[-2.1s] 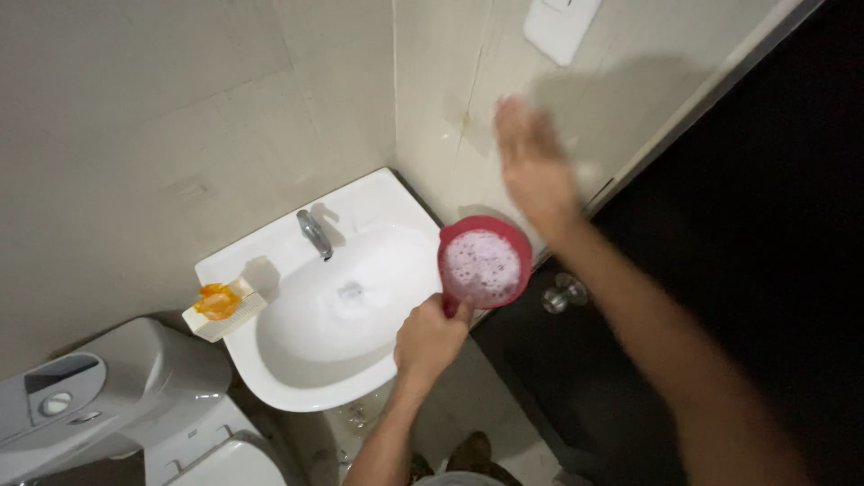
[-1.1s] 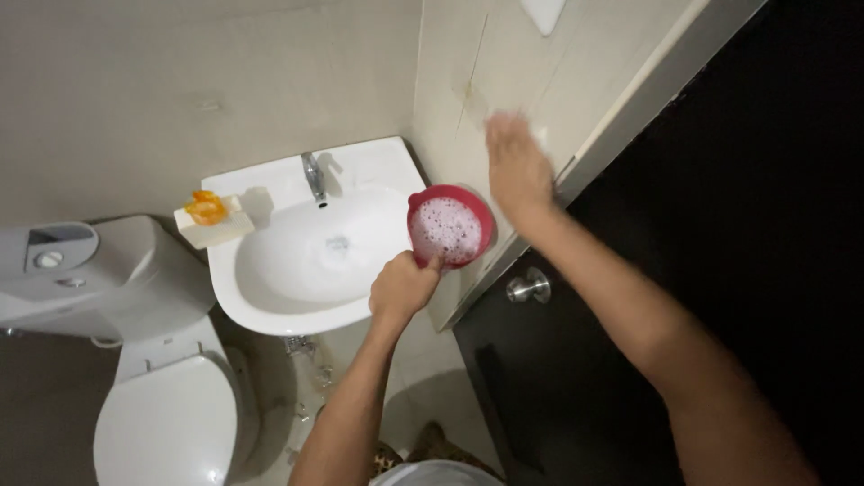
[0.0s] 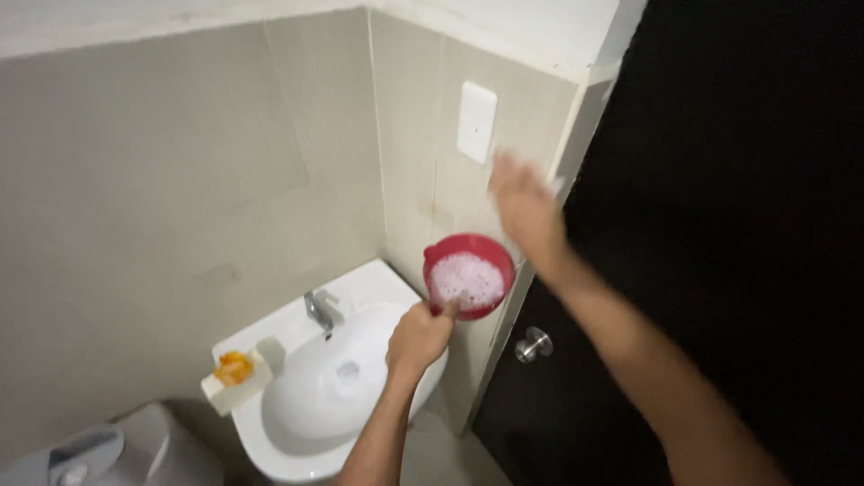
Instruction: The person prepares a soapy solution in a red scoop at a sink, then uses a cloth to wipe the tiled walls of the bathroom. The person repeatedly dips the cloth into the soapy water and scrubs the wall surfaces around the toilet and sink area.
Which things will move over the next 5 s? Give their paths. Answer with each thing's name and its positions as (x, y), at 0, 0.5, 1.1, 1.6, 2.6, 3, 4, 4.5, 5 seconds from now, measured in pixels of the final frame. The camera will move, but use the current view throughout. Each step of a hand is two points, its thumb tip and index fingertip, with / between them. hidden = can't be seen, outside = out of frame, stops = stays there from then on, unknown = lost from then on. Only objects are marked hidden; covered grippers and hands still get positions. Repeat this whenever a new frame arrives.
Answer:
red plastic scoop: (468, 275) (458, 288) (439, 313) (432, 312) (415, 309) (415, 309) (416, 306) (419, 290) (421, 271)
small white cloth: (544, 182) (535, 99) (492, 235) (477, 258) (483, 278) (464, 259) (483, 248) (442, 167) (441, 94)
left hand: (456, 302)/(437, 322) (445, 311)/(430, 328) (427, 336)/(416, 349) (425, 339)/(415, 355) (413, 336)/(405, 350) (411, 338)/(404, 352) (410, 332)/(402, 346) (414, 315)/(405, 330) (420, 298)/(412, 318)
right hand: (505, 177)/(511, 147) (514, 126)/(493, 83) (477, 253)/(471, 233) (468, 273)/(454, 249) (476, 295)/(464, 276) (455, 272)/(443, 254) (474, 264)/(461, 245) (425, 188)/(414, 164) (419, 100)/(411, 65)

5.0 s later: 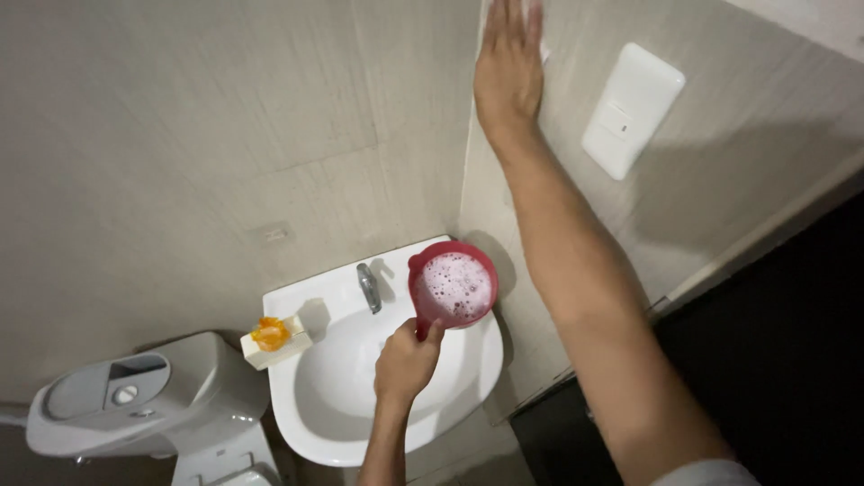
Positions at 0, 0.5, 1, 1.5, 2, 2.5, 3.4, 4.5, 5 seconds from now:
red plastic scoop: (452, 285) (446, 290) (430, 285) (422, 284) (413, 280) (416, 279) (428, 282) (420, 187) (415, 201)
small white cloth: (537, 45) (520, 130) (521, 152) (521, 170) (502, 243) (482, 228) (464, 221) outside (409, 39)
left hand: (440, 322)/(429, 337) (425, 322)/(415, 335) (410, 318)/(404, 329) (407, 315)/(401, 326) (402, 310)/(400, 323) (408, 308)/(405, 319) (423, 317)/(415, 320) (401, 226)/(390, 237) (398, 236)/(384, 243)
right hand: (504, 50)/outside (490, 142)/(493, 118) (486, 153)/(484, 116) (507, 186)/(500, 158) (489, 261)/(488, 246) (473, 245)/(467, 225) (471, 233)/(457, 215) outside (449, 82)/(389, 33)

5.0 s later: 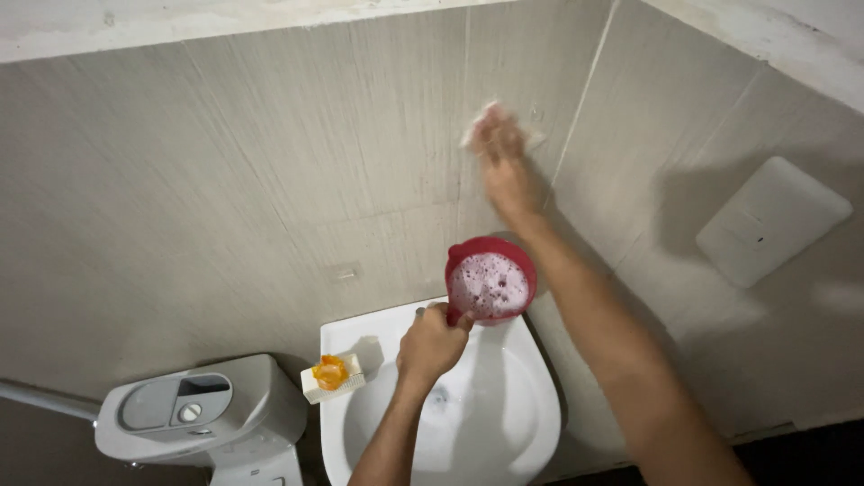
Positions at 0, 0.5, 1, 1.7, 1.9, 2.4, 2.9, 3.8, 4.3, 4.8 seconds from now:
red plastic scoop: (490, 279) (489, 279) (484, 285) (479, 292) (470, 295) (452, 300) (393, 299) (358, 321) (319, 329) (308, 334)
small white cloth: (497, 128) (477, 130) (485, 93) (447, 139) (490, 178) (421, 164) (351, 81) (248, 136) (329, 186) (327, 246)
left hand: (471, 313)/(455, 316) (471, 314)/(460, 321) (467, 319)/(454, 327) (458, 325)/(447, 333) (452, 333)/(441, 342) (434, 334)/(424, 336) (376, 336)/(367, 346) (340, 359)/(334, 360) (303, 367)/(299, 375) (292, 376)/(285, 382)
right hand: (529, 166)/(480, 123) (495, 160)/(448, 126) (494, 126)/(457, 84) (455, 171)/(411, 150) (494, 201)/(460, 190) (435, 190)/(391, 188) (381, 101)/(322, 90) (257, 165)/(208, 166) (340, 208)/(303, 209) (338, 271)/(308, 265)

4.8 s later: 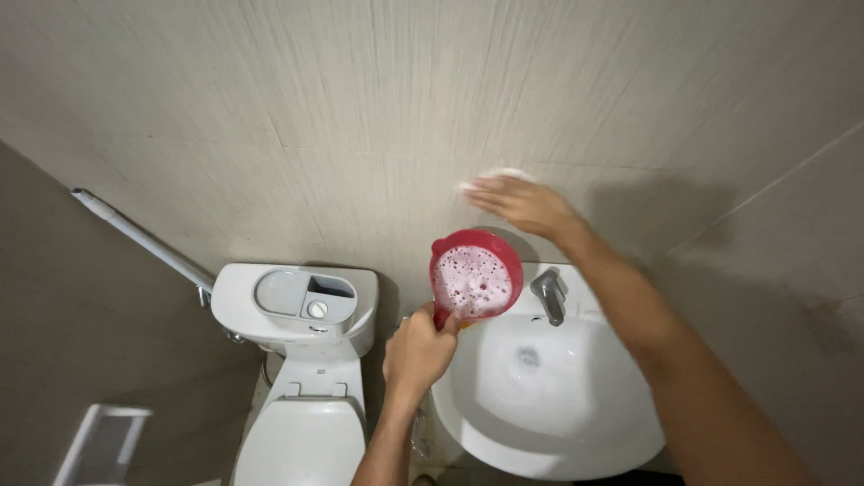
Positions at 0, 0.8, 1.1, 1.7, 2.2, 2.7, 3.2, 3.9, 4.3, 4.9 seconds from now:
red plastic scoop: (477, 274) (545, 286) (580, 290) (590, 296) (583, 293) (559, 302) (560, 308) (563, 308) (559, 306) (547, 313)
small white cloth: (495, 181) (575, 179) (742, 184) (613, 205) (632, 208) (586, 227) (602, 233) (699, 234) (601, 254) (614, 256)
left hand: (458, 314)/(442, 314) (522, 320)/(504, 322) (559, 324)/(541, 326) (576, 333)/(556, 336) (573, 333)/(552, 335) (548, 341)/(528, 344) (550, 350)/(530, 352) (553, 351)/(533, 353) (553, 347)/(534, 347) (537, 356)/(518, 355)
right hand: (498, 210)/(470, 196) (566, 198)/(556, 173) (700, 206)/(750, 179) (605, 233)/(599, 209) (619, 218)/(621, 202) (589, 234)/(587, 227) (592, 243)/(591, 235) (674, 244)/(700, 234) (593, 255)/(599, 249) (604, 267)/(610, 256)

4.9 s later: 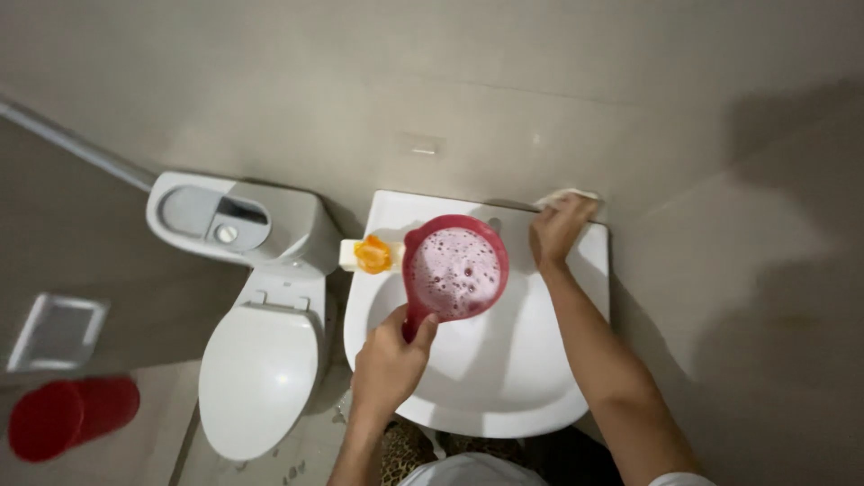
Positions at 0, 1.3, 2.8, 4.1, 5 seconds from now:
red plastic scoop: (455, 267) (394, 316) (200, 337) (165, 289) (162, 279)
small white cloth: (568, 198) (418, 185) (336, 176) outside (177, 71)
left hand: (431, 315)/(418, 309) (383, 368)/(381, 366) (168, 395)/(182, 380) (139, 345)/(160, 338) (148, 335)/(168, 340)
right hand: (556, 209)/(564, 199) (432, 194)/(402, 185) (326, 189)/(326, 187) outside outside

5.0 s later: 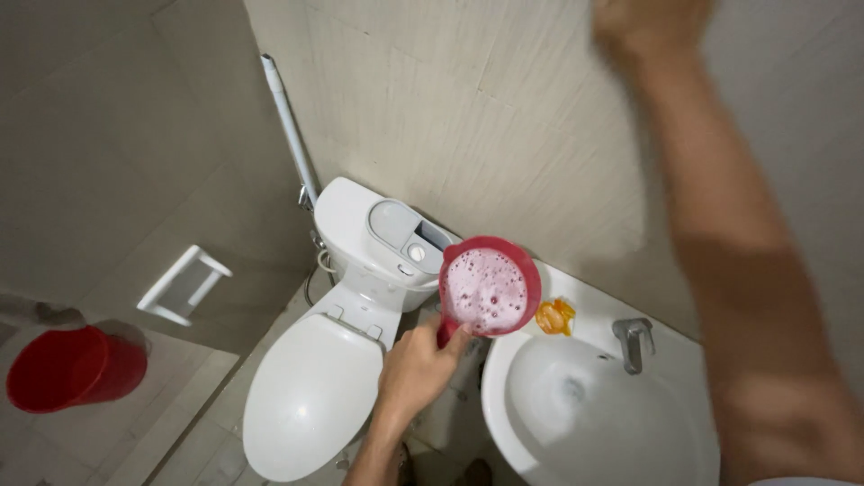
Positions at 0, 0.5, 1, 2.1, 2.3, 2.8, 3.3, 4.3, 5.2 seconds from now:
red plastic scoop: (490, 286) (479, 286) (502, 280) (508, 316) (498, 322) (486, 334) (477, 332) (437, 360) (449, 365)
small white cloth: (543, 137) (533, 169) (475, 271) (524, 193) (570, 188) (513, 187) (517, 178) (510, 274) (511, 247)
left hand: (469, 328)/(452, 336) (461, 326)/(445, 321) (491, 326)/(473, 323) (501, 361)/(480, 365) (492, 369)/(470, 366) (477, 385)/(456, 375) (473, 384)/(452, 373) (435, 411)/(414, 410) (450, 413)/(429, 411)
right hand: (599, 16)/(603, 12) (541, 198)/(521, 185) (490, 285)/(465, 279) (549, 217)/(512, 207) (569, 216)/(554, 194) (518, 221)/(495, 199) (504, 210)/(488, 190) (500, 292)/(498, 284) (520, 264)/(513, 256)

